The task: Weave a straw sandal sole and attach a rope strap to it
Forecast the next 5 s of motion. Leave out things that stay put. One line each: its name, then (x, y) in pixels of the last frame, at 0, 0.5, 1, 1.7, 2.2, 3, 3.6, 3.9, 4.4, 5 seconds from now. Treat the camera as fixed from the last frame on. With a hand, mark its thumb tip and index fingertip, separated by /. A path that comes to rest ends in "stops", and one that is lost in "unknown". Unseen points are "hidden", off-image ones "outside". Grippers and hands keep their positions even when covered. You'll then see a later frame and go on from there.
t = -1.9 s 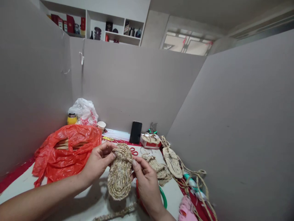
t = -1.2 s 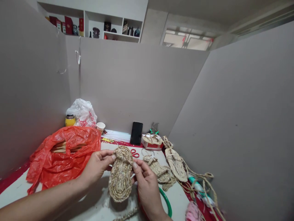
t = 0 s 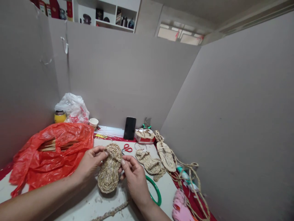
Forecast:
woven straw sandal sole: (110, 169) (106, 171) (106, 172) (104, 173) (105, 174) (108, 176) (106, 177) (105, 180) (104, 180) (104, 177)
straw sandal with straps: (149, 163) (149, 163) (146, 165) (140, 163) (142, 163) (135, 161) stops
braided straw rope: (124, 205) (131, 200) (130, 201) (128, 202) (129, 202) (119, 207) (120, 216) (122, 215) (122, 213) (120, 201)
left hand: (111, 153)/(109, 152) (109, 153)/(107, 155) (109, 155)/(107, 156) (107, 155)/(106, 157) (107, 156)/(106, 158) (111, 161)/(114, 163) (109, 156)/(107, 160) (111, 157)/(109, 163) (109, 154)/(109, 159) (108, 151)/(109, 155)
right hand: (121, 159)/(119, 160) (138, 151)/(137, 146) (149, 157)/(145, 154) (144, 150)/(147, 151) (146, 152)/(147, 154) (122, 171)/(121, 167) (122, 169)/(121, 171) (120, 170)/(119, 172) (118, 169)/(120, 170) (117, 164)/(118, 167)

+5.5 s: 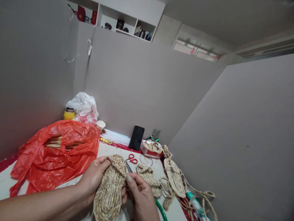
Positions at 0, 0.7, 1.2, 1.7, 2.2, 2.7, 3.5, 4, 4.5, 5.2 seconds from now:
woven straw sandal sole: (111, 188) (110, 188) (115, 185) (120, 177) (125, 173) (119, 191) (119, 206) (123, 189) (116, 175) (122, 179)
braided straw rope: (122, 173) (120, 171) outside (129, 218) (128, 219) outside outside outside (127, 216) (123, 215)
left hand: (117, 158)/(118, 164) (115, 159)/(113, 163) (120, 163)/(118, 161) (120, 163)/(118, 160) (117, 170)/(123, 152) (100, 174)/(132, 158) (104, 181)/(135, 169) (117, 168)/(125, 139) (119, 164)/(120, 163) (119, 183)/(122, 181)
right hand: (127, 175)/(123, 182) (126, 177)/(121, 175) (131, 174)/(126, 172) (135, 172)/(131, 168) (138, 172)/(133, 171) (133, 173)/(129, 174) (129, 178)/(123, 180) (135, 172)/(131, 172) (135, 170)/(131, 166) (130, 186)/(129, 183)

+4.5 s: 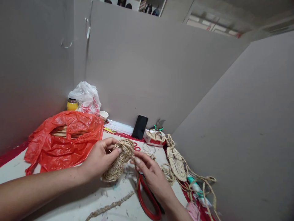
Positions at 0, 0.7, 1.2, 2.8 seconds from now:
woven straw sandal sole: (119, 161) (125, 164) (128, 164) (128, 163)
left hand: (122, 151)/(123, 150) (122, 168)/(126, 166) (122, 169)/(127, 167) (123, 169)/(130, 163)
right hand: (137, 156)/(134, 152) (133, 170)/(132, 167) (135, 173)/(131, 170) (131, 168)/(130, 168)

